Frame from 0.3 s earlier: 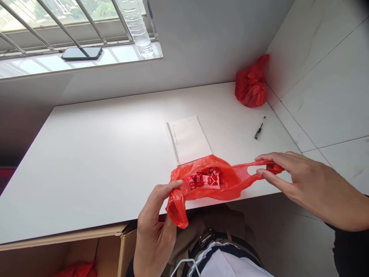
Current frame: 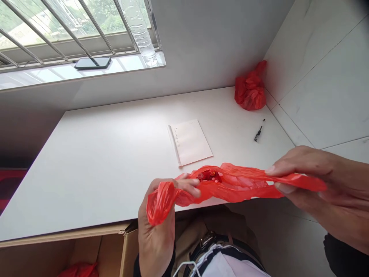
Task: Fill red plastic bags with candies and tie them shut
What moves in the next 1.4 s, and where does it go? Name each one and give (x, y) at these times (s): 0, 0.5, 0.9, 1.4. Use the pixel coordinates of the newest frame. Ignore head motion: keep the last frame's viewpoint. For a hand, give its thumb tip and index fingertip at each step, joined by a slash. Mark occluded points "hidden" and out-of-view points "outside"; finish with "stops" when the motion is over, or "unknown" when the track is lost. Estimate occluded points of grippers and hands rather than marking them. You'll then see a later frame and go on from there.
red plastic bag of candies: (214, 185) (213, 213) (213, 202) (212, 193)
left hand: (170, 191)/(184, 192) (235, 207)/(239, 224) (213, 186)/(221, 199) (212, 183)/(211, 190)
right hand: (281, 184)/(274, 181) (222, 212)/(213, 202) (226, 190)/(225, 195) (224, 208)/(235, 206)

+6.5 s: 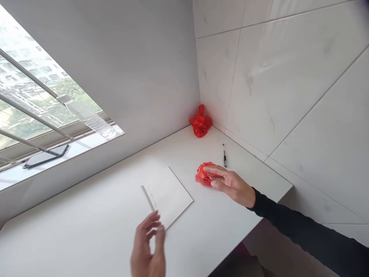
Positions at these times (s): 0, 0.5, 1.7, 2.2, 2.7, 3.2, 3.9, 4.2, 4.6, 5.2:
red plastic bag of candies: (205, 174) (204, 238) (196, 246) (193, 249) (195, 245) (183, 247) (198, 245) (199, 250) (197, 252) (198, 246)
left hand: (163, 224)/(158, 213) (200, 234)/(198, 222) (186, 257)/(182, 244) (181, 261)/(179, 254) (169, 257)/(171, 258) (167, 258)/(167, 260) (182, 267)/outside (162, 274)/(163, 256) outside/(158, 271) (184, 262)/(162, 241)
right hand: (212, 181)/(202, 170) (210, 232)/(203, 221) (204, 232)/(204, 226) (203, 229)/(206, 228) (213, 218)/(214, 214) (202, 262)/(190, 268) (217, 253)/(194, 232) (217, 264)/(195, 245) (204, 256)/(191, 244) (192, 253)/(187, 249)

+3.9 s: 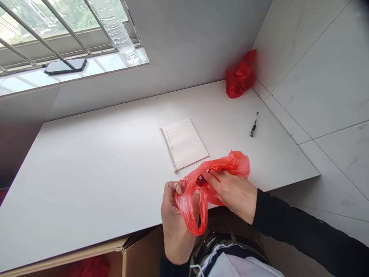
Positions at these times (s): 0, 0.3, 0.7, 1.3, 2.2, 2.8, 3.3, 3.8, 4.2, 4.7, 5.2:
red plastic bag of candies: (210, 183) (209, 186) (207, 188) (209, 184) (200, 186) (196, 187) (197, 187) (201, 187) (205, 186) (207, 186) (210, 185)
left hand: (200, 192)/(182, 197) (184, 191)/(179, 180) (164, 195)/(176, 188) (199, 190)/(178, 170) (175, 185)/(166, 177) (174, 186)/(175, 185) (173, 184)/(174, 188) (174, 187)/(175, 185) (173, 187)/(176, 184) (175, 185)/(178, 183) (178, 184)/(177, 183)
right hand: (222, 194)/(203, 174) (218, 200)/(200, 184) (208, 193)/(196, 182) (199, 187)/(194, 184) (196, 179)/(195, 179) (195, 179)/(194, 181) (195, 180)/(194, 178) (203, 173)/(206, 175) (215, 174)/(211, 177) (214, 171)/(215, 177) (219, 171)/(218, 175)

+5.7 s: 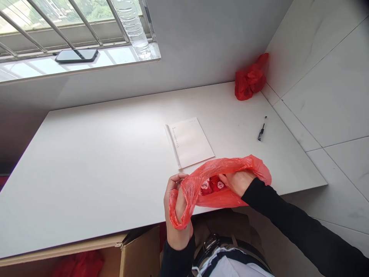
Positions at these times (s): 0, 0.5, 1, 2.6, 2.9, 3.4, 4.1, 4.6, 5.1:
red plastic bag of candies: (217, 184) (219, 187) (220, 186) (219, 188) (215, 186) (215, 188) (212, 189) stops
left hand: (188, 181)/(186, 180) (191, 183)/(187, 179) (192, 181)/(187, 178) (191, 177)/(187, 175) (191, 178)/(187, 176) (185, 178)/(186, 179) (182, 180)/(183, 181) stops
right hand: (222, 173)/(222, 174) (223, 178)/(227, 180) unknown

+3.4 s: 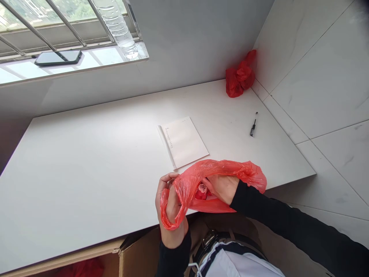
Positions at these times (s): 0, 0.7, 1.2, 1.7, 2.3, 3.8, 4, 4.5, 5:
red plastic bag of candies: (210, 187) (206, 188) (206, 188) (204, 188) (208, 190) (216, 195) (219, 200) (218, 197) (216, 192)
left hand: (178, 180)/(180, 180) (175, 182)/(177, 182) (175, 181)/(176, 182) (174, 182)/(175, 182) (174, 185)/(175, 185) (182, 193)/(192, 193) (168, 192)/(183, 201) (158, 194)/(176, 190) (161, 178)/(175, 172)
right hand: (203, 176)/(204, 179) (199, 180)/(207, 189) (203, 194)/(205, 185) (206, 196)/(200, 188) (218, 187)/(215, 190) (242, 187)/(235, 188) (240, 195)/(246, 197) (245, 188)/(245, 195) (235, 254)/(216, 195)

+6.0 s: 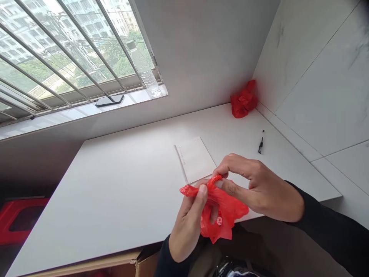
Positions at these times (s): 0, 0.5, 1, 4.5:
red plastic bag of candies: (222, 210) (216, 206) (218, 204) hidden
left hand: (206, 185)/(219, 189) (205, 199)/(212, 186) (188, 217)/(191, 199) unknown
right hand: (219, 186)/(216, 190) (212, 179)/(202, 179) (229, 181)/(231, 185) (225, 117)/(227, 113)

